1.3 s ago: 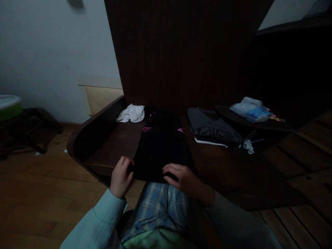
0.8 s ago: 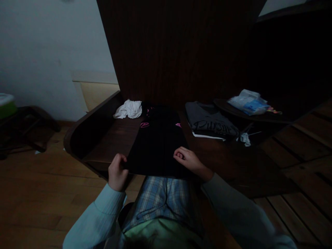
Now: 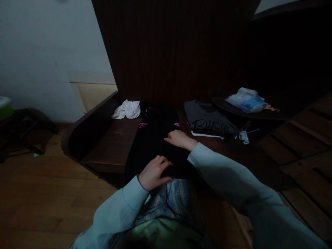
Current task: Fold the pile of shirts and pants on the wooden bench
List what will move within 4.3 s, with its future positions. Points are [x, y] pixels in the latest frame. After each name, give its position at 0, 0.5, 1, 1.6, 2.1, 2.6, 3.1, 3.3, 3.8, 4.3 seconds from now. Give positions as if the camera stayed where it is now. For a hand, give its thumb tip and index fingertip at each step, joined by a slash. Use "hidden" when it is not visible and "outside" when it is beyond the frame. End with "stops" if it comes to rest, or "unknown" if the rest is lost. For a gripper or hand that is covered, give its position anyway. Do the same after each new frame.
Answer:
left hand: [172, 180]/[174, 165] [172, 167]/[176, 166] [162, 168]/[166, 168] [165, 172]/[168, 170] [162, 179]/[170, 164] [149, 181]/[151, 164] [134, 167]/[135, 156] [133, 153]/[132, 149] [135, 143]/[133, 147] [137, 141]/[134, 144]
right hand: [165, 140]/[170, 141] [167, 132]/[169, 135] [161, 131]/[163, 136] [181, 176]/[177, 165] [173, 143]/[169, 139] [160, 139]/[159, 132] [160, 138]/[159, 132] [162, 137]/[159, 132] [157, 132]/[161, 133] [153, 139]/[157, 138]

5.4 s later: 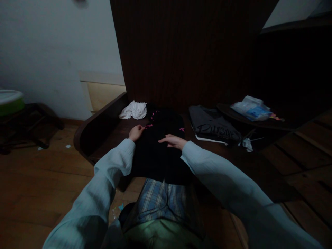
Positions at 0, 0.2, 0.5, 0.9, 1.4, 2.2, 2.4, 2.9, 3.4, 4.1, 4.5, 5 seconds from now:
black T-shirt with pink lettering: [163, 146] [162, 146] [163, 146] [162, 146] [161, 145] [162, 146] [162, 146] [162, 146] [162, 147] [162, 147] [162, 148] [169, 169]
left hand: [145, 129]/[143, 130] [148, 132]/[145, 129] [145, 128]/[145, 128] [143, 133]/[141, 126] [140, 138]/[136, 130] [162, 183]/[166, 163] [158, 184]/[167, 162] [167, 184]/[170, 166] [165, 174]/[170, 162] [154, 181]/[160, 167] [127, 172]/[139, 160] [141, 204]/[149, 190]
right hand: [158, 142]/[158, 140] [157, 142]/[158, 141] [158, 147]/[158, 145] [154, 145]/[156, 144] [154, 148]/[153, 146] [164, 138]/[166, 139] [163, 136]/[165, 139] [180, 148]/[181, 150] [180, 189]/[178, 167] [178, 190]/[173, 174] [180, 182]/[174, 172] [214, 199]/[204, 192]

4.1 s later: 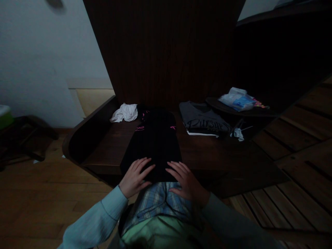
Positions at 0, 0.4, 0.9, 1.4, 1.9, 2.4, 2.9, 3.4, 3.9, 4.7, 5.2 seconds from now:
black T-shirt with pink lettering: [154, 146] [154, 147] [159, 167] [161, 138] [161, 135] [159, 136] [161, 145] [161, 152] [160, 151] [159, 150] [159, 148]
left hand: [149, 180]/[153, 166] [122, 175]/[133, 162] [133, 204]/[140, 189] [143, 126]/[141, 128] [141, 128]/[138, 119] [140, 156]/[136, 155] [140, 164]/[137, 165] [138, 167]/[137, 165] [137, 140]/[135, 130] [142, 166]/[143, 149] [133, 179]/[145, 165]
right hand: [172, 186]/[166, 171] [174, 178]/[167, 170] [204, 190]/[193, 185] [182, 127]/[181, 127] [178, 125]/[177, 120] [186, 148]/[188, 149] [189, 155]/[192, 155] [189, 158]/[191, 159] [185, 134]/[186, 130] [179, 152]/[176, 142] [193, 168]/[181, 165]

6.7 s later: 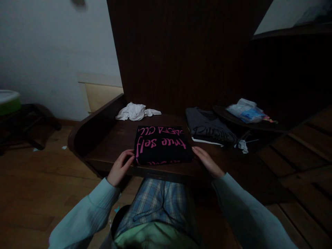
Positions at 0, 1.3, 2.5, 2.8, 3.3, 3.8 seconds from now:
left hand: [134, 157]/[135, 155] [143, 168]/[143, 164] [139, 168]/[138, 168] [137, 165]/[133, 166] [137, 166]/[135, 169] [137, 163]/[130, 169]
right hand: [191, 149]/[187, 149] [188, 166]/[185, 156] [191, 164]/[190, 162] [193, 161]/[195, 159] [195, 163]/[194, 163] [196, 157]/[195, 162]

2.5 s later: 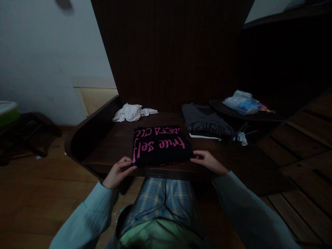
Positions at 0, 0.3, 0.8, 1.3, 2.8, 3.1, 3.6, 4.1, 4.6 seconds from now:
black T-shirt with pink lettering: [161, 145] [162, 146] [162, 147] [161, 148] [161, 147] [161, 146] [157, 124] [157, 137] [166, 149]
left hand: [137, 168]/[136, 168] [135, 165]/[131, 167] [135, 167]/[133, 169] [134, 164]/[129, 170] [139, 140]/[135, 144] [141, 136]/[134, 136] [140, 117]/[138, 114] [132, 153]/[138, 149] [160, 157]/[166, 147]
right hand: [189, 160]/[188, 158] [191, 157]/[193, 155] [192, 159]/[192, 159] [193, 153]/[193, 158] [180, 136]/[180, 140] [177, 134]/[179, 132] [176, 114]/[177, 109] [186, 147]/[182, 148] [181, 142]/[181, 141]

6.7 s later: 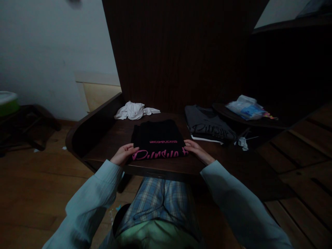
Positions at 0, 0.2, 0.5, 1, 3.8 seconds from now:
left hand: [141, 148]/[139, 147] [139, 150]/[134, 147] [139, 151]/[134, 148] [135, 152]/[133, 150] [140, 135]/[137, 135]
right hand: [183, 147]/[182, 144] [184, 150]/[182, 142] [183, 151]/[182, 143] [187, 151]/[188, 147] [177, 135]/[177, 133]

